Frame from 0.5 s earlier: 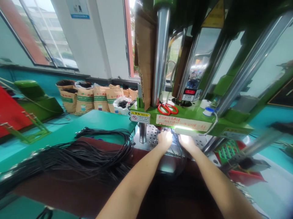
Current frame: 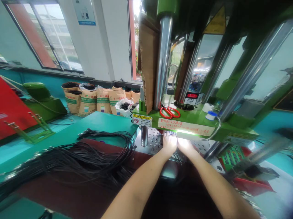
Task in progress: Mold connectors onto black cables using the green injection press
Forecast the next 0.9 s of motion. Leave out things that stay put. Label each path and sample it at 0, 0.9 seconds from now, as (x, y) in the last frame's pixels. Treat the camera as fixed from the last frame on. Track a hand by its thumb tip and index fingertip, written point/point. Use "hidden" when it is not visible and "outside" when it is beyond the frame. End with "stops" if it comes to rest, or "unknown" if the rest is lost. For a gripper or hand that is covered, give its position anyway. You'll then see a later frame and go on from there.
left hand: (175, 138)/(175, 138) (167, 136)/(167, 135)

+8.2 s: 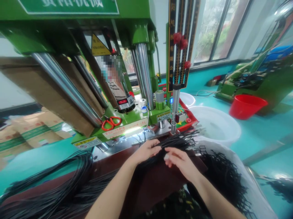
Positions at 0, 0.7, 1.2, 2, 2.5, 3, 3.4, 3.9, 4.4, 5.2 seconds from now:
slotted metal fixture bar: (146, 141) (146, 141) (146, 141) (146, 141) (146, 141) (146, 141) (146, 141) (157, 140) (173, 144) hidden
bunch of black cables with connectors: (163, 150) (178, 183) (170, 145) (181, 158) (181, 158) (184, 167) (164, 153) (164, 156) (173, 163) (163, 158)
left hand: (161, 147)/(160, 151) outside/(182, 214) (175, 147)/(176, 149) (182, 158)/(185, 165) (186, 152)/(188, 160) (186, 151)/(189, 159) (165, 142)/(165, 147) (167, 144)/(167, 149) (181, 157)/(177, 160) (166, 147)/(167, 151)
right hand: (170, 155)/(167, 149) (169, 177)/(163, 181) (186, 146)/(179, 142) (185, 145)/(172, 134) (179, 149)/(168, 135) (166, 149)/(161, 144) (161, 134)/(158, 132) (171, 141)/(169, 143) (183, 149)/(178, 147) unknown

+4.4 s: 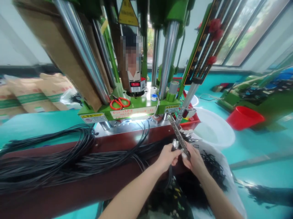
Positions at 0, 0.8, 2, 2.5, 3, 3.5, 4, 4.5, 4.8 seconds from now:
slotted metal fixture bar: (179, 136) hidden (176, 136) (173, 137) (174, 138) (170, 138) stops
bunch of black cables with connectors: (174, 153) (166, 147) (169, 150) (169, 152) stops
left hand: (183, 150)/(177, 152) (171, 138)/(170, 142) (172, 139)/(171, 143) (174, 142)/(171, 147) (170, 138)/(168, 141) (171, 139)/(167, 144) (163, 133)/(165, 139) (164, 136)/(164, 139) (165, 138)/(164, 142)

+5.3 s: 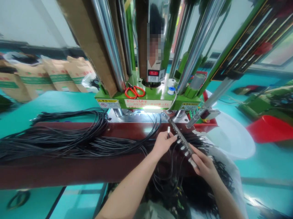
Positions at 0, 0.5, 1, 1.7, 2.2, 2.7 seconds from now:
slotted metal fixture bar: (183, 140) (182, 141) (180, 144) (177, 135) (157, 130) (164, 127)
bunch of black cables with connectors: (176, 155) (174, 155) (173, 156) (173, 149) (161, 144) (167, 142)
left hand: (177, 137)/(173, 141) (171, 133)/(170, 141) (171, 134)/(167, 142) (164, 143)/(161, 143) (144, 141)/(143, 142) (149, 134)/(148, 137)
right hand: (192, 153)/(188, 145) (194, 154)/(187, 146) (191, 156)/(185, 146) (187, 140)/(180, 136) (172, 133)/(170, 134) (188, 159)/(188, 164)

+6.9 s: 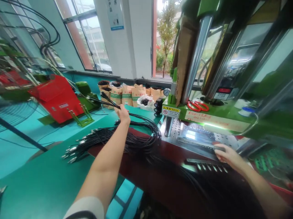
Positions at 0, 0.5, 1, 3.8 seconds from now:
slotted metal fixture bar: (201, 144) (195, 146) (201, 149) (201, 149)
slotted metal fixture bar: (207, 162) (207, 162) (214, 166) hidden
bunch of black cables with connectors: (122, 109) (130, 122) (139, 124) (139, 124)
bunch of black cables with connectors: (213, 178) (213, 178) (219, 188) (208, 147)
left hand: (121, 105)/(122, 106) (134, 116)/(134, 119) (206, 185)/(199, 181) unknown
right hand: (214, 149)/(213, 146) (217, 156)/(212, 155) (238, 172)/(225, 167) (208, 136)/(209, 141)

